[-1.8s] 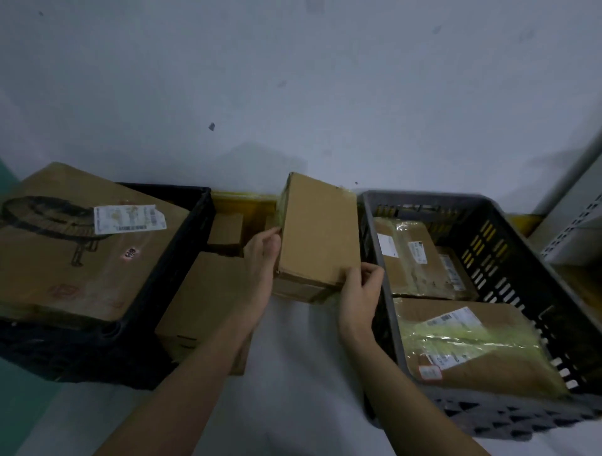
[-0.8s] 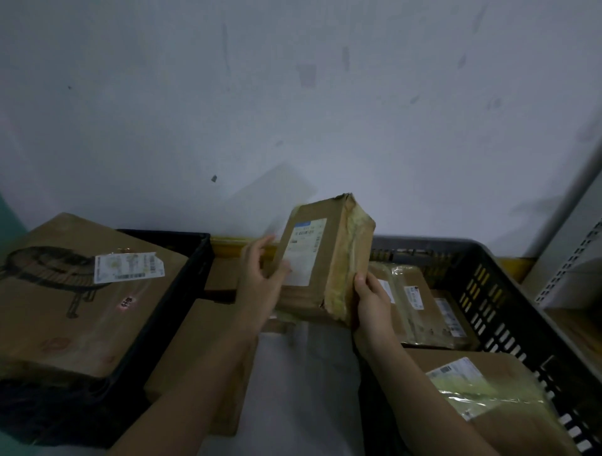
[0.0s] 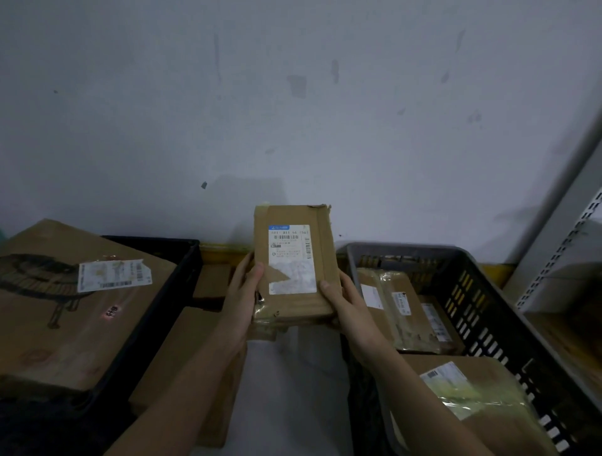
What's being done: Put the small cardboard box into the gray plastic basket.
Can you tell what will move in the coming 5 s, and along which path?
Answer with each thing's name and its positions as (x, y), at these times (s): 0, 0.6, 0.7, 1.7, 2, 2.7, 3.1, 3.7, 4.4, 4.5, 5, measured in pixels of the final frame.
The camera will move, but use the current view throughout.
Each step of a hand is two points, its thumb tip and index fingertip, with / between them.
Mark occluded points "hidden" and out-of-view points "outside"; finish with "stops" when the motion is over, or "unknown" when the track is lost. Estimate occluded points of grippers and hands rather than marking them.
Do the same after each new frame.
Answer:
taped cardboard box with blue-and-white label: (295, 263) (363, 259) (377, 264) (453, 290) (452, 301) (448, 309) (445, 306) (450, 308) stops
flat cardboard box with small sticker below its label: (179, 357) (179, 357) (179, 357) (179, 357) (179, 357) (179, 357) (179, 357) (179, 357) (179, 357) (179, 357) (191, 357)
left hand: (263, 264)/(259, 251) (340, 264)/(326, 246) (358, 269)/(343, 252) (407, 339)/(395, 326) (409, 338)/(396, 322) (405, 339)/(394, 322) (407, 341)/(395, 323) (400, 300)/(390, 290) (188, 343)/(178, 324) (183, 361)/(168, 339) (173, 384)/(155, 351)
right hand: (321, 282)/(327, 263) (398, 277)/(394, 270) (415, 281)/(414, 273) (496, 303)/(499, 283) (491, 325)/(487, 302) (436, 332)/(443, 313) (435, 327)/(442, 309) (428, 290)/(432, 304) (251, 332)/(257, 348) (233, 350)/(234, 355) (197, 394)/(206, 374)

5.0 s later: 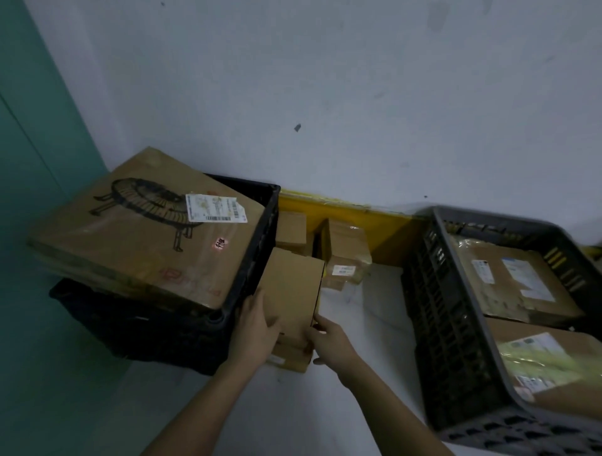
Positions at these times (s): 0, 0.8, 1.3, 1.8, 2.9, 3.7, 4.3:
flat cardboard box with small sticker below its label: (291, 293) (319, 231) (324, 227) (333, 244) (436, 240) (501, 270) (481, 255)
left hand: (281, 314)/(260, 284) (340, 252)/(324, 240) (329, 248)/(316, 232) (321, 250)/(321, 233) (431, 266)/(408, 238) (491, 312)/(464, 264) (475, 311)/(463, 262)
right hand: (308, 326)/(307, 311) (337, 275)/(347, 250) (341, 272)/(343, 249) (369, 273)/(381, 250) (476, 273)/(479, 255) (544, 292)/(543, 286) (492, 296)/(495, 274)

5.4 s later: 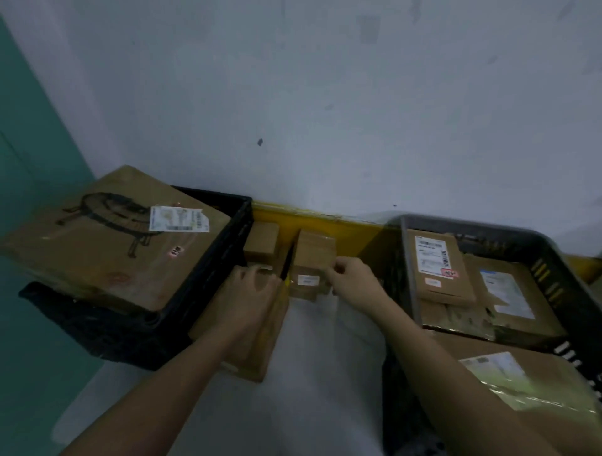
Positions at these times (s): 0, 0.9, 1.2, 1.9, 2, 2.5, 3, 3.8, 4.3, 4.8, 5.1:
flat cardboard box with small sticker above its label: (240, 329) (242, 305) (253, 297) (236, 260) (238, 255) (249, 253) (278, 246) (444, 246) (457, 270) (443, 260) (442, 260)
left hand: (273, 274)/(261, 266) (227, 318)/(214, 291) (235, 307)/(228, 287) (246, 272)/(254, 266) (242, 273)/(249, 266) (222, 261)/(230, 253) (253, 268)/(240, 240) (405, 283)/(399, 268) (432, 326)/(415, 271) (431, 322)/(416, 268) (431, 321)/(415, 268)
right hand: (323, 267)/(324, 280) (262, 331)/(266, 323) (273, 323)/(278, 312) (241, 302)/(246, 271) (237, 303)/(237, 276) (284, 280)/(293, 262) (311, 274)/(316, 261) (488, 284)/(489, 272) (507, 295)/(502, 287) (454, 299)/(469, 269) (462, 298)/(469, 269)

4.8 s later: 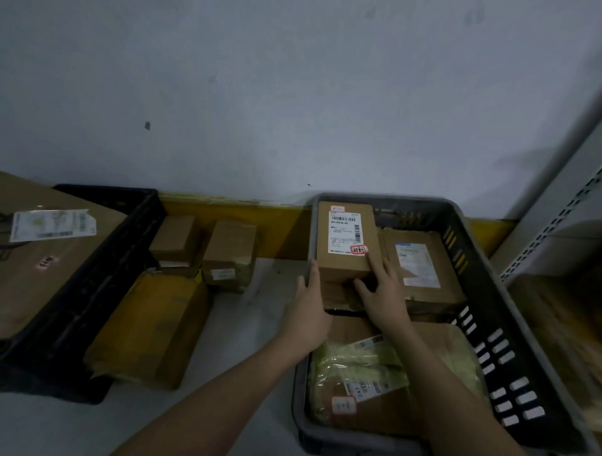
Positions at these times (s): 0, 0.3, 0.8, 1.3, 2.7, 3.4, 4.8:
large yellow-taped box: (150, 326) (150, 326) (150, 326) (154, 326) (139, 279) (127, 250) (350, 175)
left hand: (329, 307)/(311, 253) (330, 306)/(311, 252) (305, 288)/(288, 255) (133, 328)/(115, 308) (45, 266)/(50, 248) (36, 241)/(84, 236) (252, 221)/(257, 211)
right hand: (356, 279)/(372, 247) (365, 278)/(371, 247) (380, 263)/(388, 243) (179, 304)/(176, 302) (186, 287)/(178, 285) (215, 225)/(220, 222) (384, 198)/(409, 182)

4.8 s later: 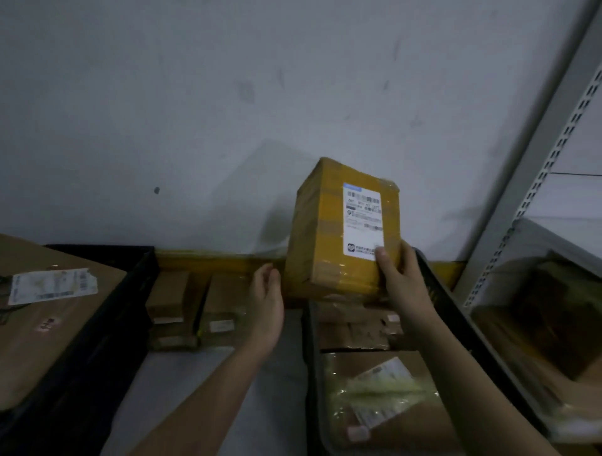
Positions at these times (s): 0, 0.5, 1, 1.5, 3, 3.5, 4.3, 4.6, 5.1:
large yellow-taped box: (345, 230) (424, 259) (407, 283) (402, 281) (408, 279) stops
small cardboard box with yellow tape strip: (226, 303) (226, 303) (226, 303) (226, 303) (218, 289) (222, 300) (254, 324) (246, 324) (236, 352)
left hand: (273, 270)/(273, 262) (332, 337)/(314, 301) (330, 337)/(311, 300) (333, 329)/(312, 300) (182, 297)/(194, 293) (184, 303)/(189, 306) (233, 380)/(211, 311) (201, 350)/(172, 312) (204, 345)/(192, 326)
right hand: (378, 247)/(392, 235) (459, 249)/(469, 241) (441, 271)/(450, 279) (435, 258)/(444, 259) (228, 292)/(238, 291) (244, 306)/(251, 301) (299, 311)/(285, 312) (305, 324)/(287, 325) (295, 347)/(277, 347)

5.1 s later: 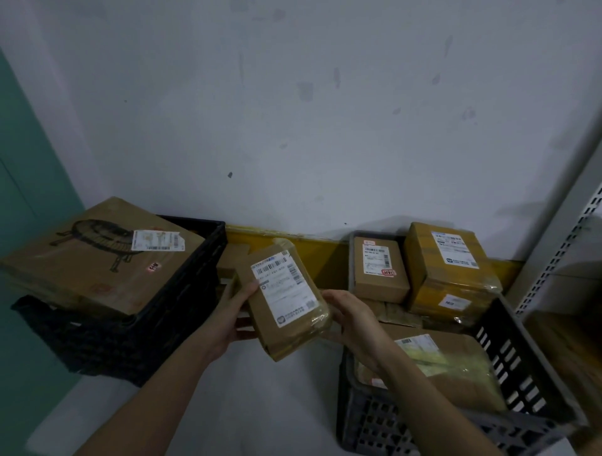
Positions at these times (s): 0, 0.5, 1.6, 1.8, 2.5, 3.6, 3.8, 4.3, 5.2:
small cardboard box with yellow tape strip: (283, 298) (296, 302) (379, 251) (383, 251) (384, 244) stops
small cardboard box with handwritten label: (232, 260) (232, 260) (232, 260) (232, 260) (232, 260) (243, 245) (249, 248) (268, 260) (416, 297)
left hand: (261, 281)/(253, 274) (262, 276)/(255, 272) (341, 281)/(338, 269) (342, 319)/(339, 303) (250, 274)/(242, 265) (236, 250)/(228, 247) (234, 253)/(237, 255) (258, 267)/(251, 262) (379, 333)/(368, 306)
right hand: (329, 296)/(316, 296) (339, 293)/(331, 295) (379, 274)/(396, 250) (381, 266)/(396, 245) (308, 228)/(312, 223) (259, 253)/(262, 259) (261, 248)/(255, 254) (268, 264)/(284, 250) (425, 309)/(436, 302)

